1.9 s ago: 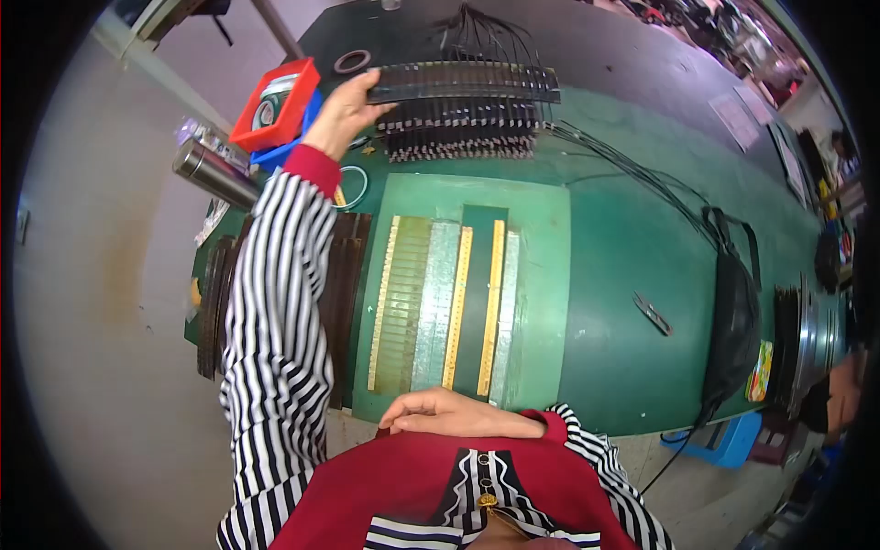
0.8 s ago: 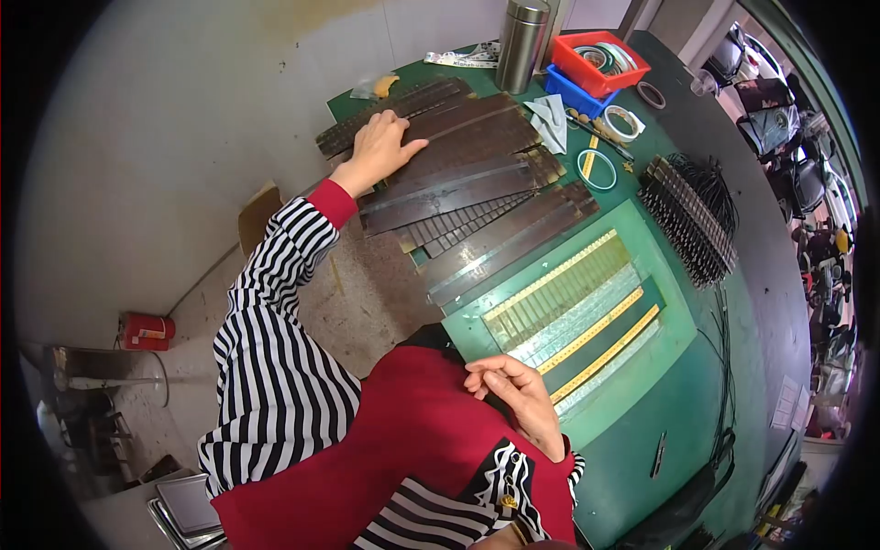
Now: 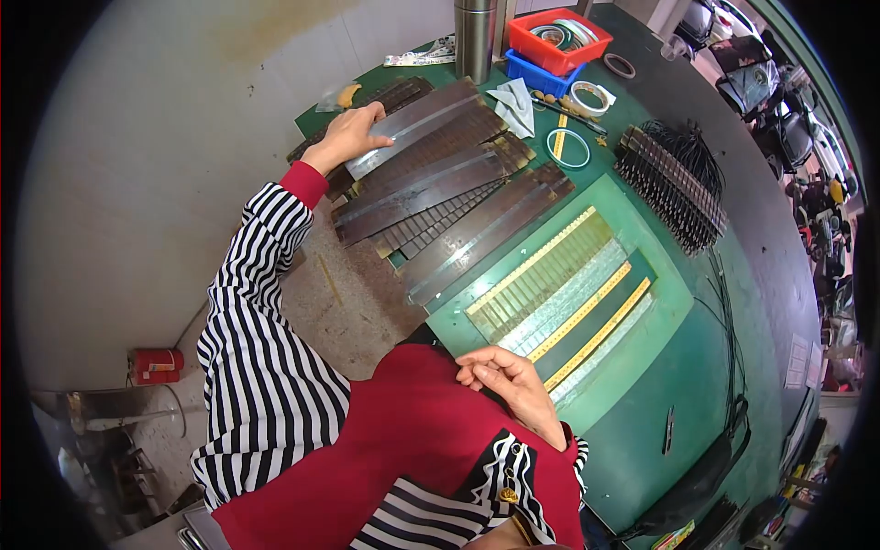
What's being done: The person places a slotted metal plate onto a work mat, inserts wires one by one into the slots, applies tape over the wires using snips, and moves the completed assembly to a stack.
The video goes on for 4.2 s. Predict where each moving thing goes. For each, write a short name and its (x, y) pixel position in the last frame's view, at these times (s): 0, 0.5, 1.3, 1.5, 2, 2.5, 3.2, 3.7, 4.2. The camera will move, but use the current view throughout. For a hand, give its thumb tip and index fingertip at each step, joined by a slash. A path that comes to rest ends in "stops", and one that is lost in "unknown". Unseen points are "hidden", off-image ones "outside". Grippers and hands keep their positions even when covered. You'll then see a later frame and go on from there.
dark brown slotted metal plate: (415, 124) (478, 136) (601, 340) (595, 331) (586, 331) stops
bundle of thin black wires: (729, 327) (729, 327) (729, 327) (729, 327) (729, 327) (731, 337) (723, 358) (637, 377) (632, 368)
left hand: (388, 139)/(374, 119) (423, 166)/(435, 158) (521, 350)/(539, 332) (506, 353)/(524, 334) (508, 367)/(524, 353) (503, 361)/(517, 352) (502, 352)/(517, 345) (590, 336)/(592, 316) (597, 306)/(599, 315)
right hand: (477, 365)/(460, 362) (516, 342)/(501, 319) (627, 339)/(623, 330) (622, 328)/(618, 325) (619, 335)/(619, 348) (722, 326)/(733, 306) (718, 338)/(714, 334) (609, 356)/(613, 350) (615, 355)/(605, 359)

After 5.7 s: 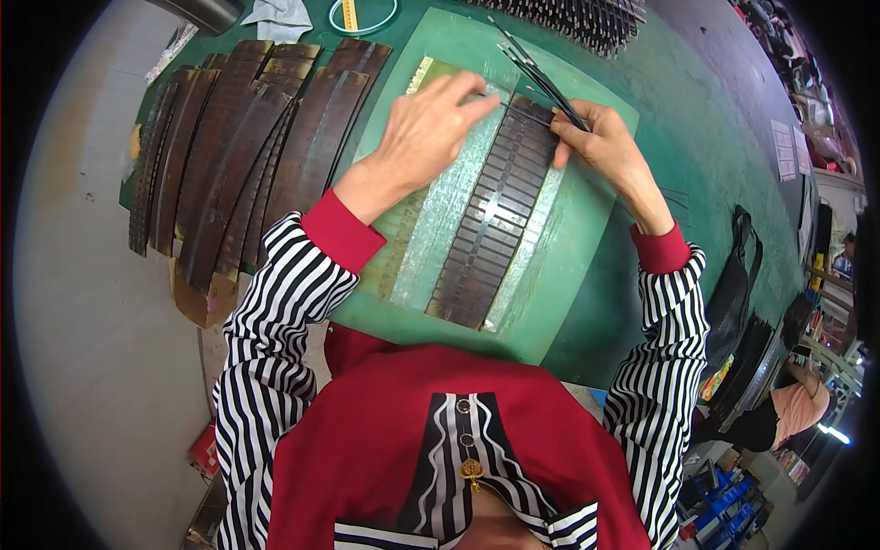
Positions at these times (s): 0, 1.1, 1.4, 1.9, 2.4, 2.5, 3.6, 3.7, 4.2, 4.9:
bundle of thin black wires: (583, 129) (822, 261) (643, 203) (604, 214) (577, 137) (577, 137) (624, 163) (634, 165) (586, 196) (579, 155)
thin black wire: hidden hidden hidden (582, 207) (549, 135) (550, 135) (570, 148) (573, 151) hidden hidden
thin black wire: hidden hidden hidden hidden hidden hidden hidden hidden (577, 183) (550, 150)
left hand: (465, 116)/(484, 101) (460, 127)/(492, 102) (474, 129)/(494, 102) (523, 153)/(528, 163) (447, 115)/(442, 105) (449, 116)/(444, 106) (467, 138)/(490, 119) (472, 138)/(488, 119) (500, 135)/(514, 149) (448, 121)/(441, 120)
right hand: (555, 121)/(554, 128) (824, 222)/(835, 202) (616, 171)/(601, 163) (575, 195)/(566, 211) (539, 123)/(536, 130) (542, 124)/(540, 131) (604, 143)/(602, 148) (623, 150)/(621, 140) (552, 177)/(539, 180) (544, 139)/(540, 150)

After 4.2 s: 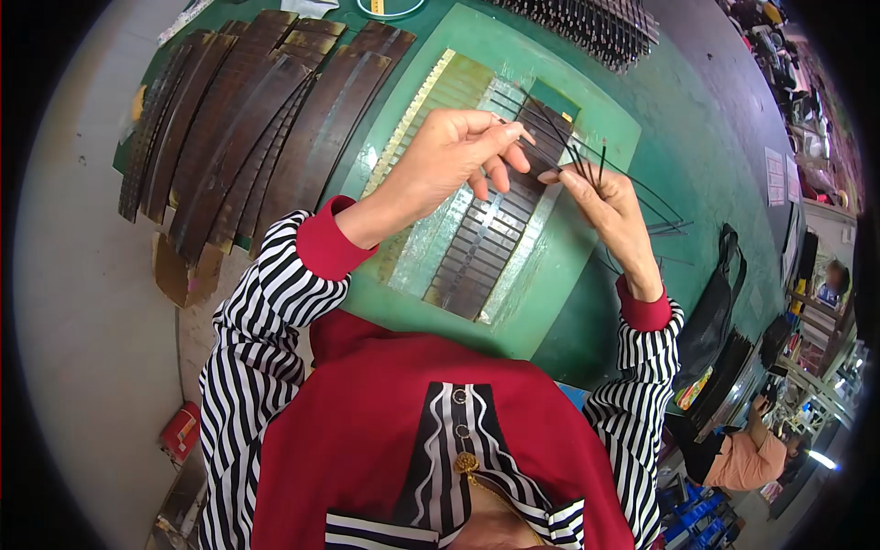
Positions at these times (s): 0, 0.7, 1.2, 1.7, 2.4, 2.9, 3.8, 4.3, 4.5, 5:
bundle of thin black wires: (600, 192) (591, 158) (592, 158) (611, 175) (588, 219) (577, 164) (584, 166) (588, 167) (614, 187) (590, 224)
thin black wire: (584, 184) (560, 152) (571, 156) (576, 163) stops
thin black wire: hidden hidden hidden hidden (570, 207) (548, 160) (560, 164) (564, 167) (568, 169) (574, 174)
left hand: (520, 130)/(529, 146) (466, 112)/(458, 111) (471, 118)/(475, 112) (465, 141)/(506, 121) (515, 158)/(527, 165) (459, 129)/(460, 122) (462, 124)/(468, 120) (469, 151)/(490, 132) (475, 154)/(490, 131) (494, 160)/(514, 165)
right hand: (561, 176)/(547, 178) (555, 141)/(549, 151) (557, 143)/(554, 153) (586, 166)/(587, 175) (551, 201)/(545, 199) (542, 151)/(538, 163) unknown

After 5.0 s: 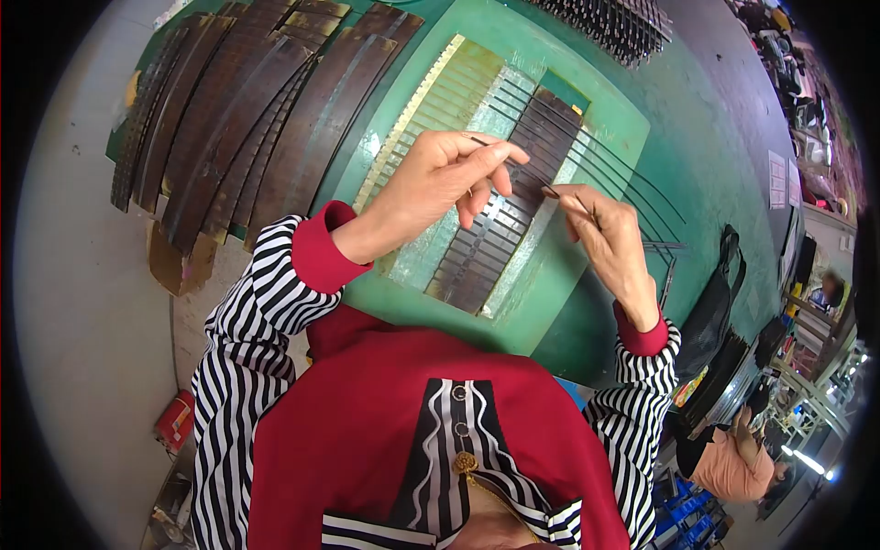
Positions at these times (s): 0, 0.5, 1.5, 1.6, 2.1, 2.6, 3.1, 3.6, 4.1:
bundle of thin black wires: (598, 220) (595, 165) (600, 167) (597, 169) (630, 190) (579, 212) (581, 181) (590, 175) (594, 180)
thin black wire: (567, 198) (561, 162) (568, 166) (570, 167) (576, 173) hidden hidden hidden hidden
thin black wire: hidden hidden hidden hidden hidden (568, 212) (551, 176) (561, 174) (566, 180)
left hand: (504, 151)/(524, 157) (455, 122)/(462, 114) (467, 136)/(485, 117) (470, 146)/(493, 127) (476, 151)/(499, 128) (527, 177)/(527, 183) (460, 129)/(456, 124) (459, 134)/(463, 130) (468, 162)/(492, 139)
right hand: (565, 205)/(555, 195) (557, 151)/(548, 157) (564, 154)/(558, 163) (563, 155)/(560, 166) (616, 176)/(623, 180) (540, 196)/(543, 206) (545, 166)/(535, 172) (552, 160)/(546, 165) (568, 177)/(577, 190)

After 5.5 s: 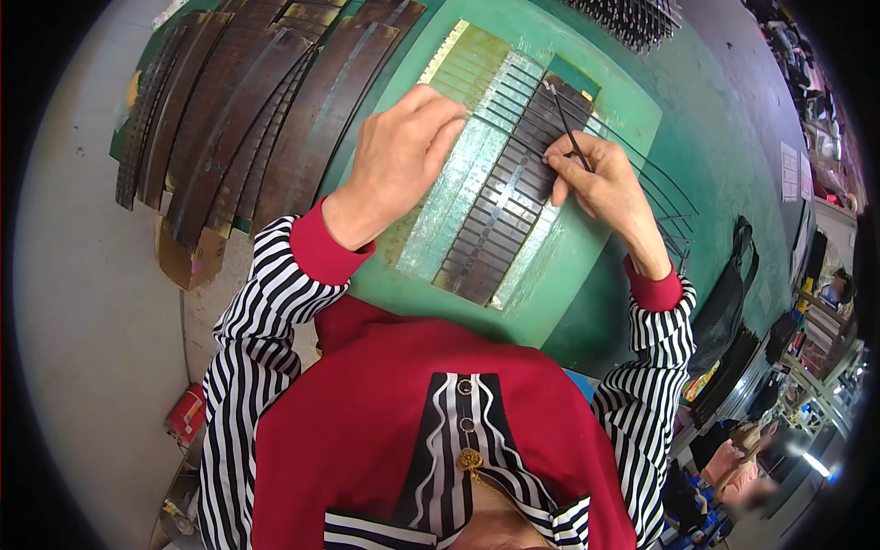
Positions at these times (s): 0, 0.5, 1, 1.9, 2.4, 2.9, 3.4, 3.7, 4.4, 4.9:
bundle of thin black wires: (591, 170) (594, 171) (672, 210) (580, 178) (588, 180) (589, 181) (621, 217) (579, 233) (571, 181) (583, 190)
thin black wire: (561, 165) (568, 170) (581, 177) hidden hidden hidden hidden (588, 184) stops
thin black wire: hidden hidden hidden (551, 170) (565, 178) (570, 179) (576, 184) (581, 192) stops
thin black wire: hidden hidden hidden hidden hidden hidden hidden (568, 219) (549, 177) (561, 188)
left hand: (457, 123)/(459, 116) (460, 142)/(481, 121) (460, 154)/(494, 132) (441, 140)/(450, 130) (450, 143)/(457, 136) (460, 157)/(485, 142) (473, 169)/(501, 145) (513, 200)/(512, 192) (440, 148)/(431, 143) (448, 151)/(452, 145)
right hand: (552, 156)/(548, 161) (558, 158)/(553, 165) (664, 193)/(651, 195) (543, 165)/(538, 167) (560, 173)/(556, 177) (559, 172)/(559, 180) (609, 189)/(609, 176) (540, 218)/(524, 212) (539, 171)/(532, 175) unknown

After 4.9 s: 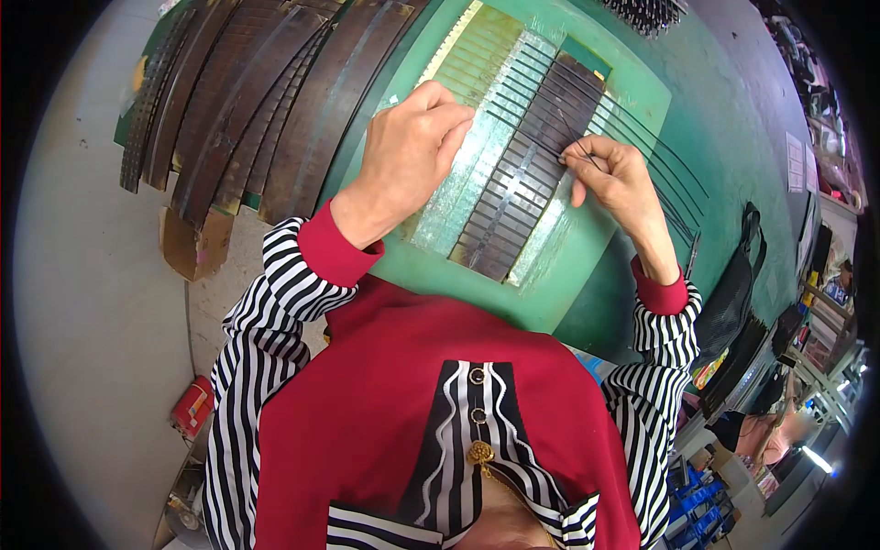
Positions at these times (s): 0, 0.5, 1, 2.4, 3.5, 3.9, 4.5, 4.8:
thin black wire: (575, 165) (581, 172) (592, 180) (592, 180) (592, 180) hidden hidden hidden
thin black wire: hidden hidden (577, 208) (572, 172) (597, 194) hidden hidden hidden
small black snips: (692, 254) (692, 254) (692, 254) (692, 254) (702, 268) (704, 271) (706, 212) (685, 221)
left hand: (464, 124)/(469, 118) (470, 150)/(502, 126) (522, 202)/(533, 188) (462, 148)/(483, 129) (460, 156)/(512, 141) (476, 156)/(512, 141) stops

